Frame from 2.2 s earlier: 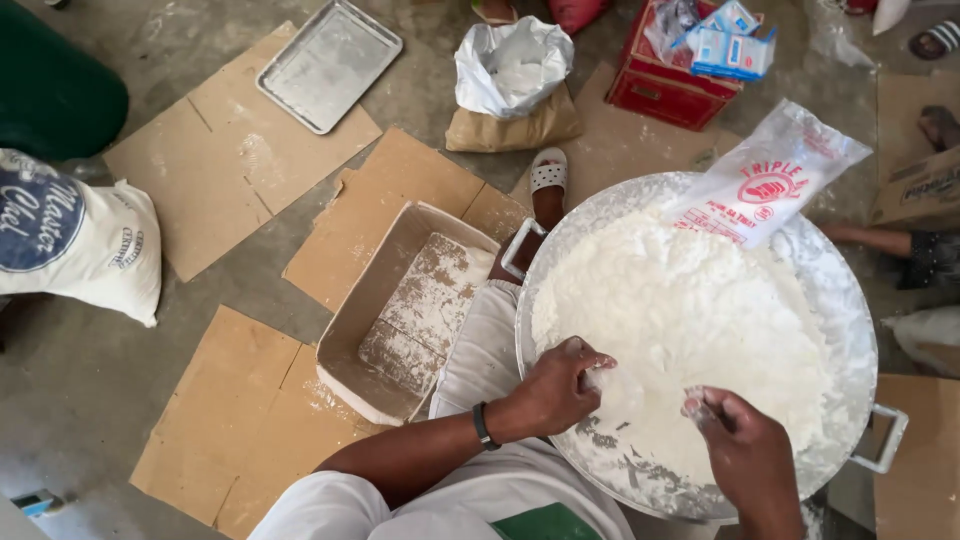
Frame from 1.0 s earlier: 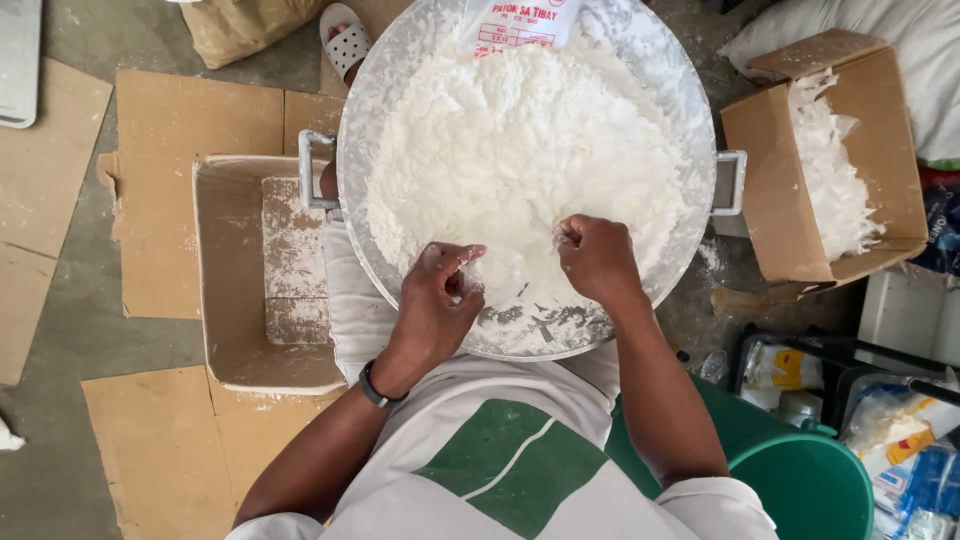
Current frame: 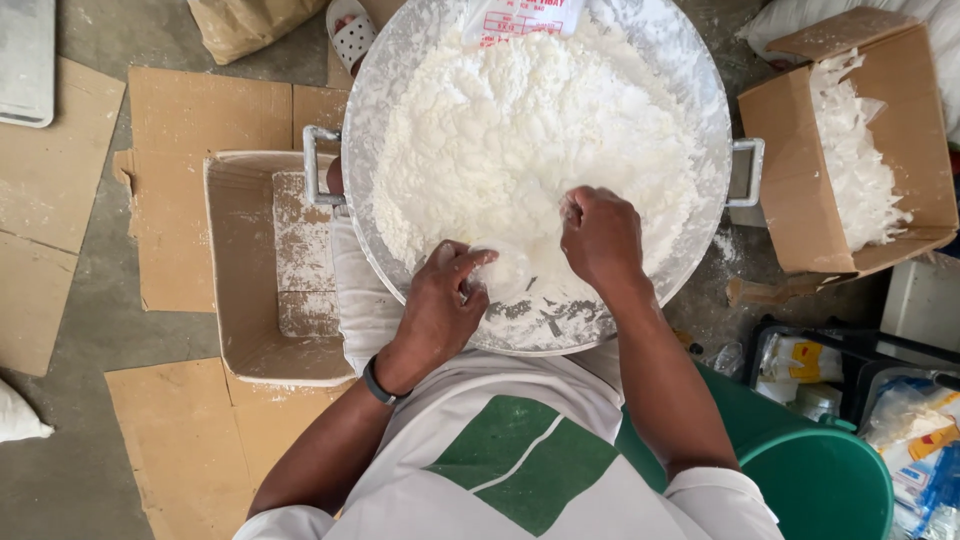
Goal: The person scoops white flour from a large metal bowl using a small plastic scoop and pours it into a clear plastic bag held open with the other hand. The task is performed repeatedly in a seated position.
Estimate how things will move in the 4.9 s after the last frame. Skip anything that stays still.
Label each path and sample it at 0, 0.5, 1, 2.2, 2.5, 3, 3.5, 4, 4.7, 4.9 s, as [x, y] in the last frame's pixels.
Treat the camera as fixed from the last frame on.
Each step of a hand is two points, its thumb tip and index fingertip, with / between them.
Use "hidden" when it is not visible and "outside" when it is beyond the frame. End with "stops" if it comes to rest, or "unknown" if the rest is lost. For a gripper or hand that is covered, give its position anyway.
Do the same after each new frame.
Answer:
small clear plastic bag: [502, 272] [503, 267] [507, 267] [506, 268] [502, 266] [510, 269] [522, 273] stops
small white plastic scoop: [552, 202] [537, 222] [527, 279] [543, 221] [537, 228] [531, 254] [535, 231] [537, 220] [533, 211] [533, 220]
left hand: [477, 285]/[493, 253] [478, 285]/[487, 247] [481, 284]/[488, 247] [479, 284]/[489, 252] [476, 284]/[484, 250] [477, 281]/[489, 252] [485, 284]/[503, 254] [487, 280]/[498, 253] [492, 274]/[490, 257] [487, 265]/[491, 248]
right hand: [569, 216]/[564, 216] [563, 240]/[557, 231] [554, 294]/[539, 278] [557, 244]/[550, 241] [561, 248]/[555, 237] [554, 280]/[542, 271] [558, 271]/[553, 270] [551, 265]/[547, 260] [553, 247]/[547, 253] [562, 247]/[560, 242]

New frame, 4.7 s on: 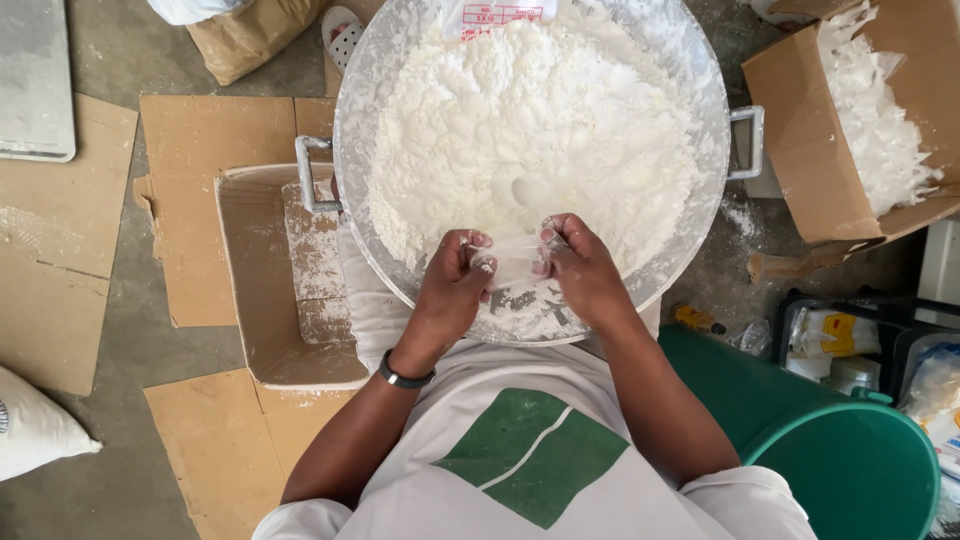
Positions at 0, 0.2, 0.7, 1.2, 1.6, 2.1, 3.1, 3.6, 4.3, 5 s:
small white plastic scoop: [526, 198] [524, 206] [528, 194] [552, 218] [527, 213] [540, 253] [532, 276] [538, 267] [520, 208] [544, 268]
left hand: [489, 265]/[487, 247] [484, 256]/[487, 239] [485, 247]/[490, 234] [519, 296]/[516, 287] [489, 253]/[460, 221] [470, 225]/[475, 219] [479, 254]/[465, 225] [480, 257]/[477, 228] [496, 299]/[500, 293] [468, 262]/[446, 222]
right hand: [550, 233]/[544, 239] [555, 232]/[554, 227] [540, 209]/[542, 212] [569, 226]/[563, 226] [548, 227]/[547, 223] [576, 282]/[570, 281] [558, 301]/[549, 291] [565, 286]/[556, 273] [542, 224]/[534, 221] [570, 284]/[563, 269]

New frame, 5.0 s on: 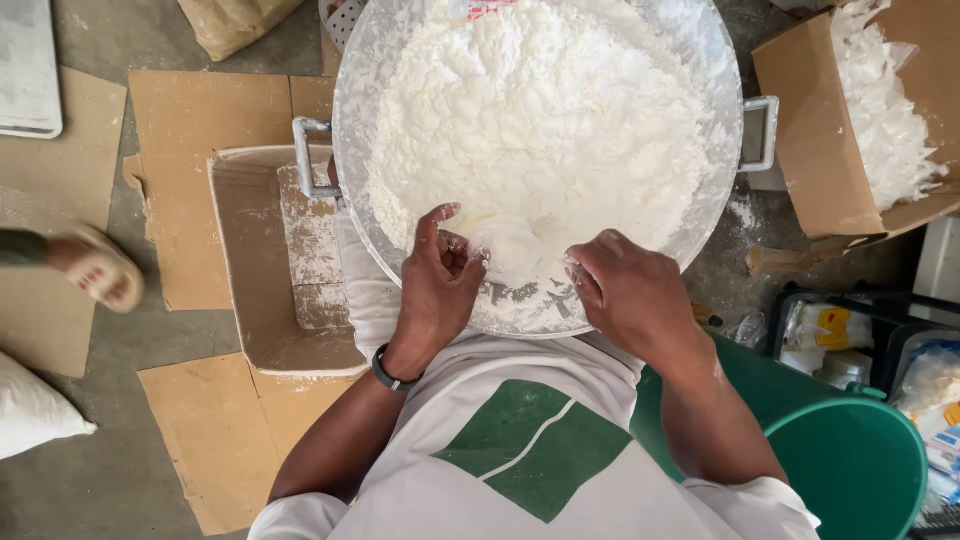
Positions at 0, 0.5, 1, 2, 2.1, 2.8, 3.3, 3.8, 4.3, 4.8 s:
small white plastic scoop: [552, 261] [559, 227] [533, 207] [535, 265] [545, 251] [554, 201] [530, 200] [533, 221] [550, 250] [547, 185]
left hand: [475, 254]/[453, 212] [484, 247]/[478, 220] [482, 258]/[471, 226] [476, 267]/[469, 228] [490, 273]/[482, 232] [482, 264]/[476, 232] [476, 266]/[471, 236] [478, 256]/[478, 228] stops
right hand: [579, 278]/[571, 262] [587, 247]/[577, 235] [554, 223]/[548, 223] [562, 279]/[555, 272] [566, 269]/[563, 260] [584, 207]/[576, 201] [556, 210]/[546, 207] [584, 240]/[567, 236] [576, 272]/[574, 264] [565, 198]/[558, 195]

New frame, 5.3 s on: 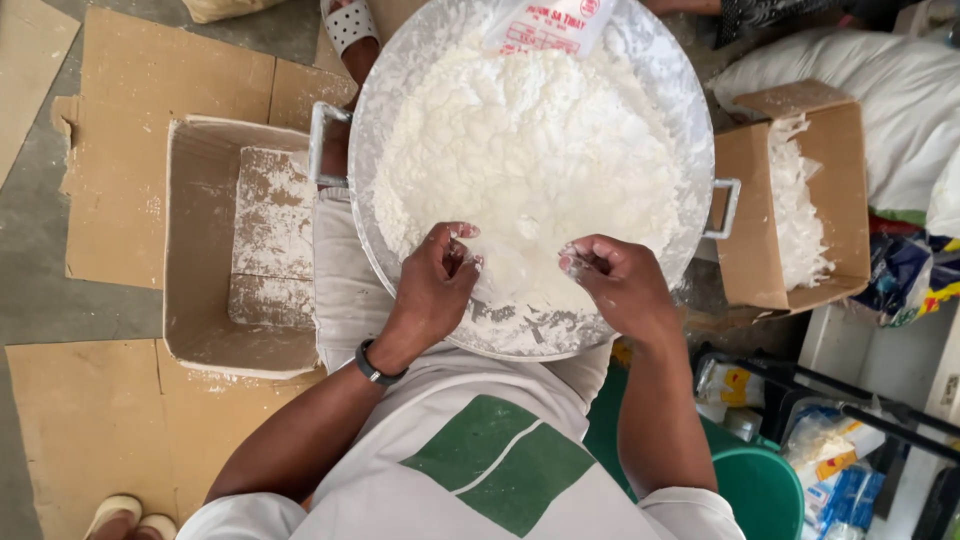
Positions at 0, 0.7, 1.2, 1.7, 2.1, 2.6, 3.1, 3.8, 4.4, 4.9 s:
small clear plastic bag: [499, 264] [505, 279] [503, 276] [499, 269] [504, 270] [500, 266] [503, 273] [502, 283] [502, 286] [502, 274]
small white plastic scoop: [538, 237] [521, 278] [537, 226] [517, 230] [549, 280] [541, 289] [562, 259] [554, 267] [566, 289] [550, 269]
left hand: [470, 260]/[474, 238] [483, 288]/[480, 255] [476, 284]/[477, 258] [475, 279]/[475, 256] [474, 267]/[474, 244] [477, 273]/[477, 248] [475, 275]/[478, 255] [473, 283]/[476, 265] [474, 285]/[477, 264] [474, 279]/[476, 256]
right hand: [570, 266]/[566, 257] [541, 297]/[540, 293] [551, 240]/[551, 235] [538, 240]/[532, 232] [576, 289]/[573, 282] [563, 306]/[557, 287] [580, 274]/[575, 265] [579, 301]/[568, 291] [580, 315]/[575, 306] [569, 291]/[564, 282]

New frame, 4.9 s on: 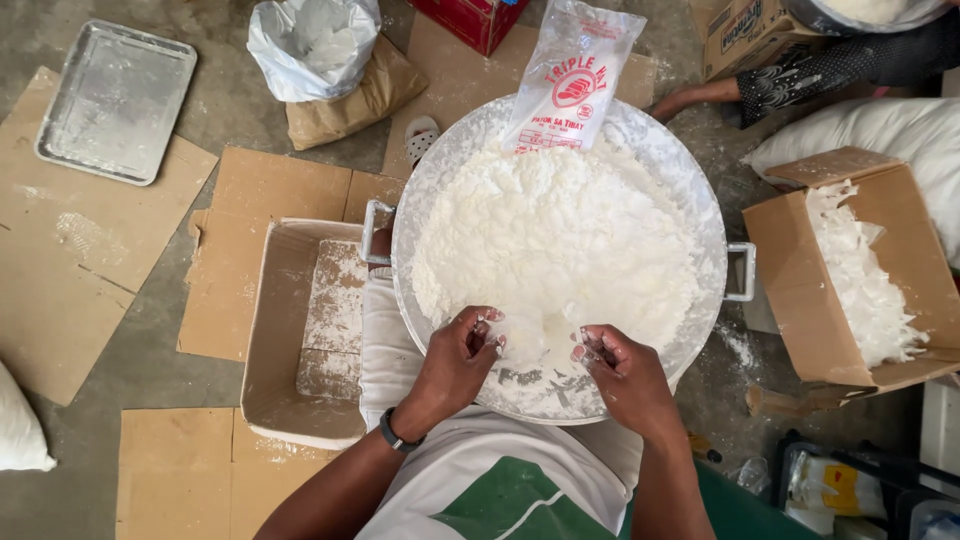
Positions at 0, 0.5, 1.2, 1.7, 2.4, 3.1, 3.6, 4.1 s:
small white plastic scoop: [566, 333] [568, 326] [575, 290] [569, 306] [570, 329] [567, 318] [569, 308] [546, 296]
right hand: [585, 354]/[580, 345] [588, 344]/[581, 328] [590, 298]/[588, 297] [589, 323]/[587, 311] [592, 343]/[587, 334] [588, 328]/[581, 320] [588, 319]/[584, 317] [565, 315]/[558, 309]

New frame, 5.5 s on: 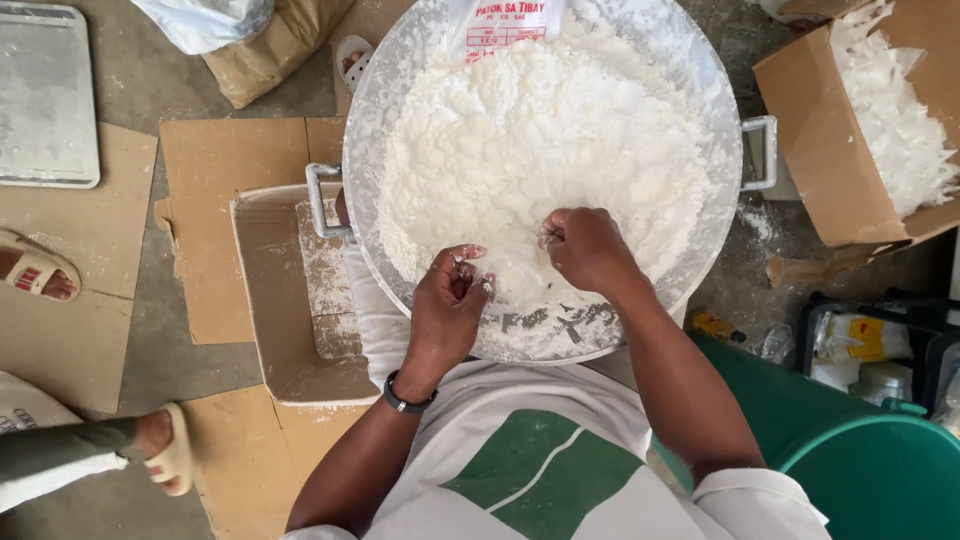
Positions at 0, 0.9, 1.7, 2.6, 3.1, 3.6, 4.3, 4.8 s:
small clear plastic bag: [513, 276] [514, 274] [518, 276] [518, 279] [518, 283] [515, 282] [517, 284] [526, 292]
small white plastic scoop: [533, 233] [522, 250] [562, 234] [572, 250] [516, 209] [572, 272] [572, 278] [569, 284]
right hand: [554, 244]/[547, 242] [540, 273]/[535, 267] [582, 245]/[576, 243] [612, 273]/[605, 266] [534, 221]/[530, 228] [610, 292]/[599, 285] [605, 289]/[589, 267] [595, 301]/[592, 308]

